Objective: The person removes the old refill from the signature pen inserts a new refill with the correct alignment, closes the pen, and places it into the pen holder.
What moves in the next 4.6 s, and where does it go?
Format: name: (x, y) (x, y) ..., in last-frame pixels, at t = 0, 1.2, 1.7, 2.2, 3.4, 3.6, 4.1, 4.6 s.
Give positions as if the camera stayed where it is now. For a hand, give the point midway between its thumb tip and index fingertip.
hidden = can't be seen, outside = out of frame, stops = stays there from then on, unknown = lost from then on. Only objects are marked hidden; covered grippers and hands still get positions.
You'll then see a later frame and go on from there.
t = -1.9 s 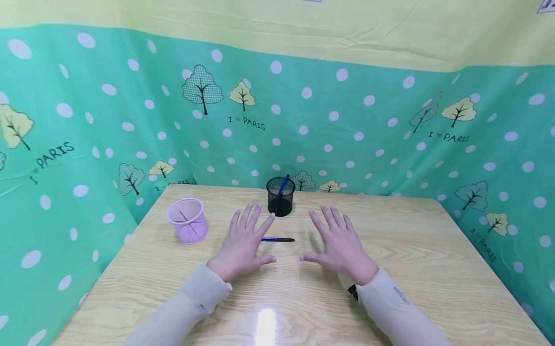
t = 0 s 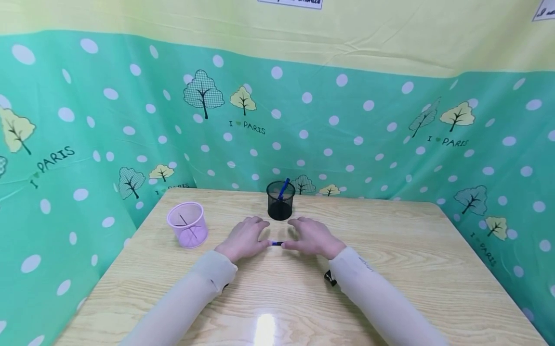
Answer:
black pen grip with refill: (281, 243) (281, 243) (281, 244) (283, 243) (294, 243) stops
left hand: (266, 234) (257, 245) (256, 245) (258, 243) (268, 243) stops
right hand: (282, 234) (281, 247) (282, 247) unknown

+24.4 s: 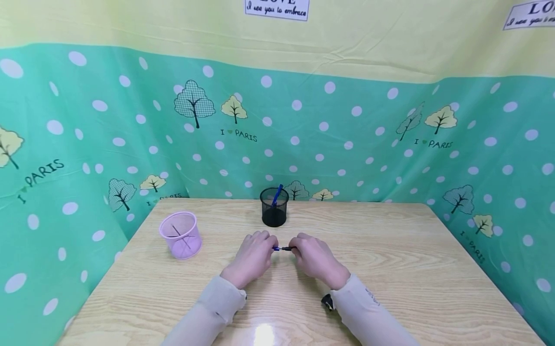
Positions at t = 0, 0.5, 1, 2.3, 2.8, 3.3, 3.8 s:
blue pen barrel: (275, 248) (273, 248) (271, 248) (264, 246) (261, 245) stops
left hand: (271, 251) (268, 250) (265, 249) (259, 248) (255, 248) stops

